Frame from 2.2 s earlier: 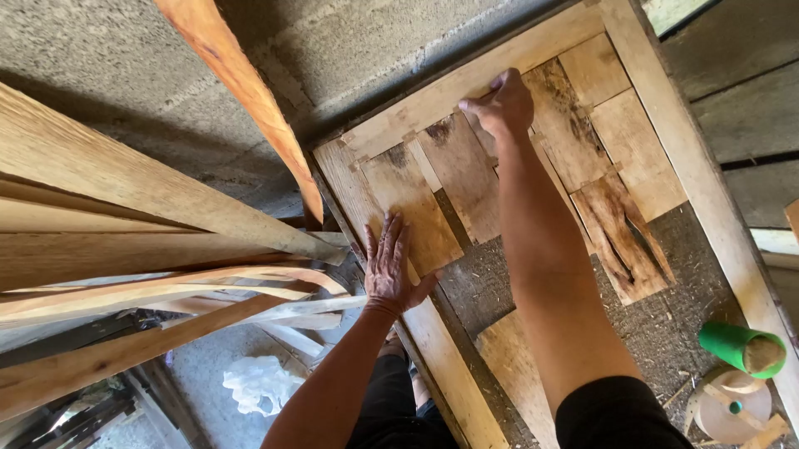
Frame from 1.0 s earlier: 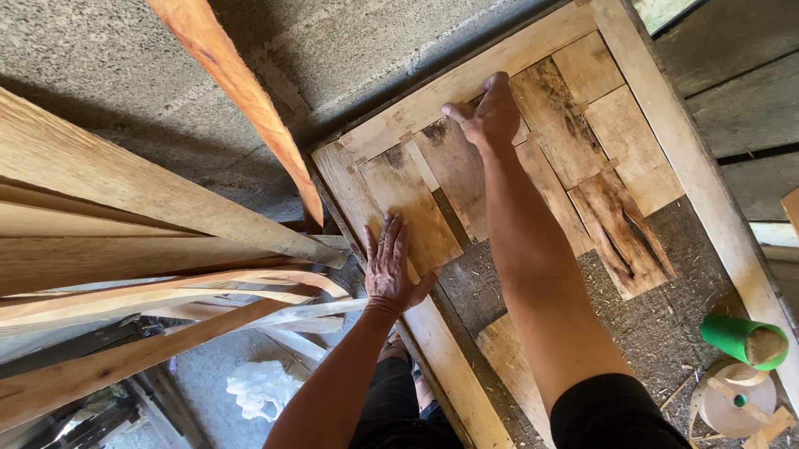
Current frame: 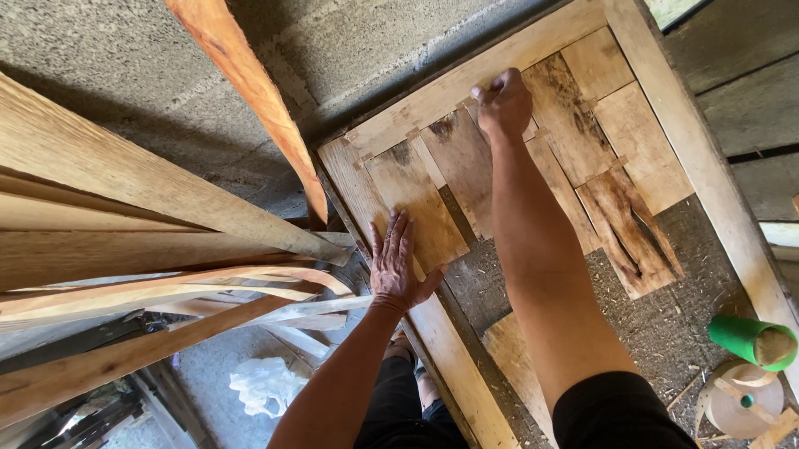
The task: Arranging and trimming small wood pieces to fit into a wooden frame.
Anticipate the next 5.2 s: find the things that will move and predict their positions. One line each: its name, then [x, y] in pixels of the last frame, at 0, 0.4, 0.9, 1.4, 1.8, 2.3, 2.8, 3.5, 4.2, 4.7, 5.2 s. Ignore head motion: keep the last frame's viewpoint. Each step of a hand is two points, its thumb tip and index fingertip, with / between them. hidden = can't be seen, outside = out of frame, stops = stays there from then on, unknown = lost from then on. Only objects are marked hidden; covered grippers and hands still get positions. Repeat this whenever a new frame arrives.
left hand: [444, 265]/[409, 217] [444, 262]/[408, 214] [442, 261]/[409, 214] [445, 259]/[410, 210] [439, 261]/[409, 213] [444, 263]/[407, 217] [449, 336]/[429, 273] [488, 411]/[489, 367] outside/[523, 408] outside outside
right hand: [478, 86]/[497, 87] [456, 93]/[497, 77] [457, 95]/[502, 73] [453, 90]/[500, 70] [461, 125]/[491, 91] [466, 416]/[470, 410] outside outside outside outside outside

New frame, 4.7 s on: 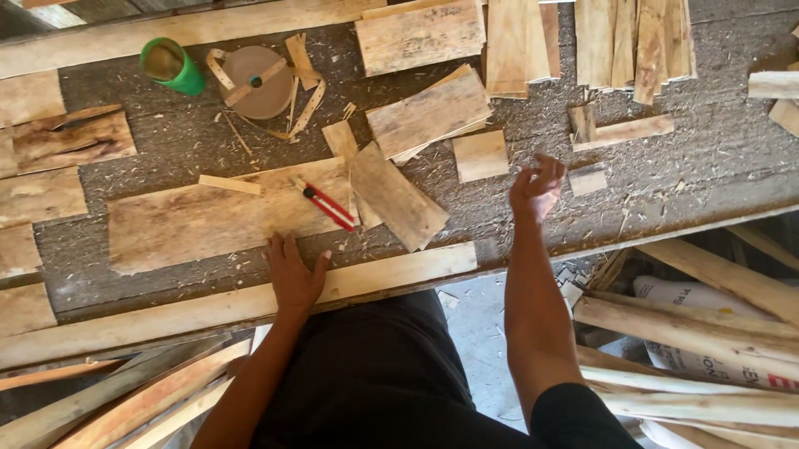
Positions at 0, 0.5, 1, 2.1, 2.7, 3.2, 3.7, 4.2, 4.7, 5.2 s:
long thin wood strip: hidden [631, 40] [620, 41] [493, 71] [275, 175] [92, 276] [96, 262] [123, 249] [179, 229] [195, 221]
red utility knife: [326, 206] [326, 206] [326, 206] [326, 206] [326, 206] [326, 206] [287, 208] [317, 207] [374, 198] [384, 190]
large wood veneer sheet: [228, 215] [228, 215] [228, 215] [228, 215] [228, 215] [228, 215] [179, 225] [187, 229] [232, 230] [201, 214]
short thin wood strip: [230, 185] [230, 185] [230, 185] [230, 185] [230, 185] [230, 185] [185, 193] [194, 199] [239, 195] [213, 183]
rectangular veneer piece: [397, 197] [397, 197] [397, 197] [397, 197] [397, 197] [397, 197] [347, 213] [351, 250] [385, 266] [349, 253]
stack of wide veneer pieces: [428, 112] [428, 112] [428, 112] [428, 112] [428, 112] [428, 112] [399, 136] [414, 139] [465, 145] [468, 134]
narrow veneer piece: [341, 141] [341, 141] [341, 141] [341, 141] [341, 141] [341, 141] [303, 155] [317, 162] [373, 163] [359, 156]
small square veneer piece: [481, 156] [481, 156] [481, 156] [481, 156] [481, 156] [481, 156] [481, 156] [481, 156] [458, 191] [432, 192]
stack of long veneer pieces: [518, 47] [518, 47] [518, 47] [518, 47] [518, 47] [518, 47] [518, 47] [475, 67] [469, 79] [400, 95]
left hand: [327, 254]/[290, 232] [341, 248]/[301, 225] [338, 250]/[297, 229] [325, 245]/[289, 224] [282, 234]/[276, 227] [158, 265]/[163, 271] [148, 254]/[155, 257] [173, 252]/[180, 256] [223, 240]/[231, 242] [237, 236]/[242, 237]
right hand: [531, 166]/[536, 157] [597, 105]/[606, 101] [600, 94]/[602, 95] [479, 140]/[486, 130] [333, 227]/[332, 215] [267, 243]/[250, 202] [289, 247]/[266, 179] [323, 248]/[293, 180] [379, 222]/[352, 181] [379, 199]/[381, 195]

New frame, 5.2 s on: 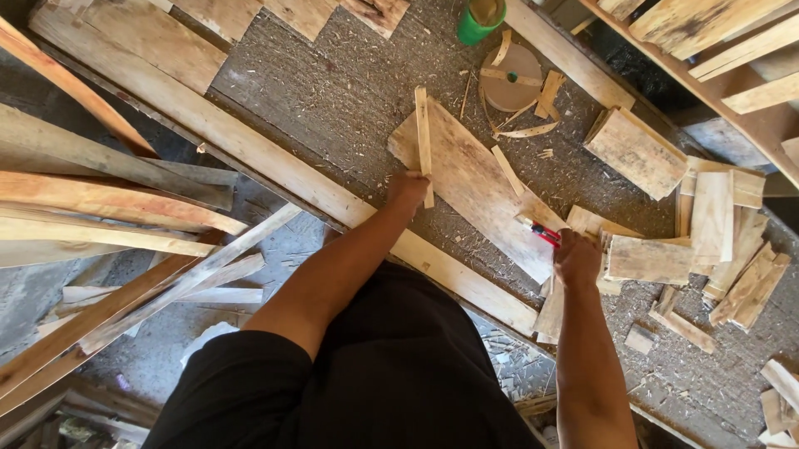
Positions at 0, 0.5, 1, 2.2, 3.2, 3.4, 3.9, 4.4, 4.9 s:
long thin wood strip: [424, 145] [394, 117] [390, 108] [384, 104] [385, 95] stops
red utility knife: [543, 232] [514, 215] [496, 206] [415, 149] [403, 142] [402, 144] [402, 156] [427, 187] [440, 193]
left hand: [430, 178]/[428, 181] [394, 149]/[395, 146] [386, 142]/[386, 136] [381, 148]/[377, 127] [377, 161]/[383, 122] [376, 160]/[383, 122] [377, 159]/[384, 121] [385, 152]/[381, 119] [394, 141]/[377, 124]
right hand: [558, 243]/[560, 240] [502, 229]/[519, 219] [482, 215]/[498, 200] [404, 157]/[417, 123] [387, 159]/[397, 121] [387, 161]/[395, 126] [390, 175]/[398, 140] [414, 196]/[422, 162] [427, 196]/[437, 170]

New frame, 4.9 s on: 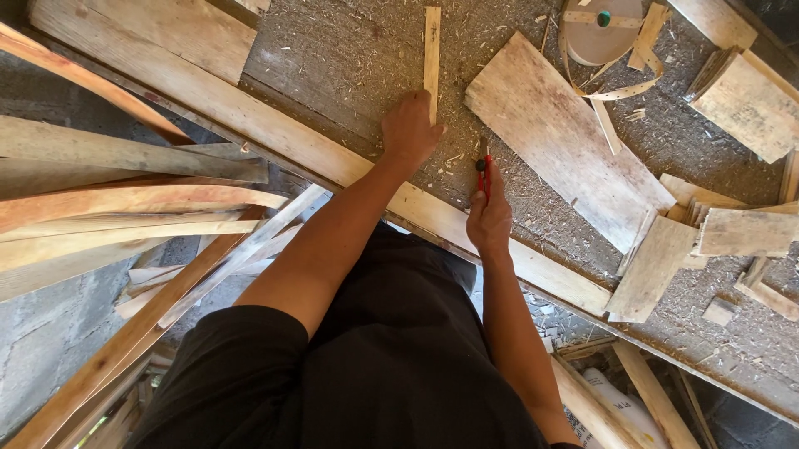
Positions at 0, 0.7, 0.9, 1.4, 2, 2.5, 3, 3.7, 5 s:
long thin wood strip: [432, 75] [451, 88] [442, 84] [439, 88] [441, 87] stops
red utility knife: [486, 175] [489, 170] [490, 169] [487, 169] [458, 81] [454, 50] stops
left hand: [444, 128]/[425, 107] [434, 128]/[428, 117] [433, 125]/[425, 118] [432, 133]/[436, 94] [430, 149]/[438, 87] stops
right hand: [483, 191]/[496, 162] [486, 190]/[500, 159] [486, 190]/[500, 158] [484, 190]/[498, 159] [455, 109]/[467, 68] [450, 81]/[469, 44] [449, 85]/[468, 43] [447, 84]/[469, 44] [451, 86]/[463, 47]

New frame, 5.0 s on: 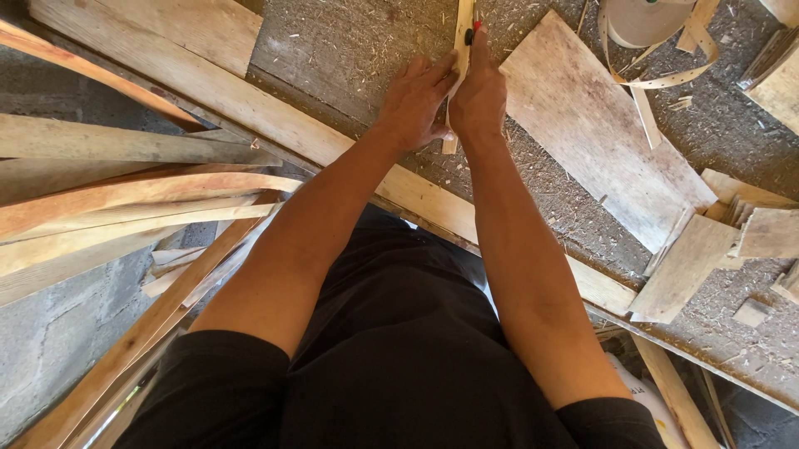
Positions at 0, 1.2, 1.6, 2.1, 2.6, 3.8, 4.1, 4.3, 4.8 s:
red utility knife: [474, 32] [471, 61] [471, 71] [469, 76] [466, 87] [463, 120] [462, 157] [474, 173] [473, 91]
right hand: [469, 74]/[483, 30] [462, 93]/[479, 54] [462, 109]/[479, 66] [459, 117]/[475, 71] [460, 125]/[474, 81] [460, 162]/[471, 115] [467, 193]/[473, 151] [476, 200]/[489, 165] [475, 119]/[486, 75]

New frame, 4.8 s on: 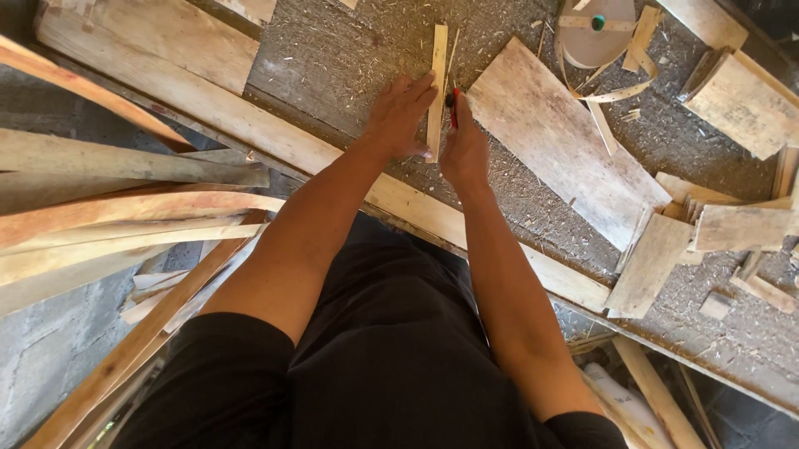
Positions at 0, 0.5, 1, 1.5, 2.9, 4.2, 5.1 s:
red utility knife: [453, 106] [458, 128] [446, 112] [442, 114] [441, 135] [443, 133] [437, 173]
right hand: [456, 132]/[464, 92] [460, 158]/[470, 114] [443, 140]/[456, 97] [443, 137]/[450, 101] [443, 160]/[449, 120] [443, 161]/[453, 123] [438, 209]/[445, 169]

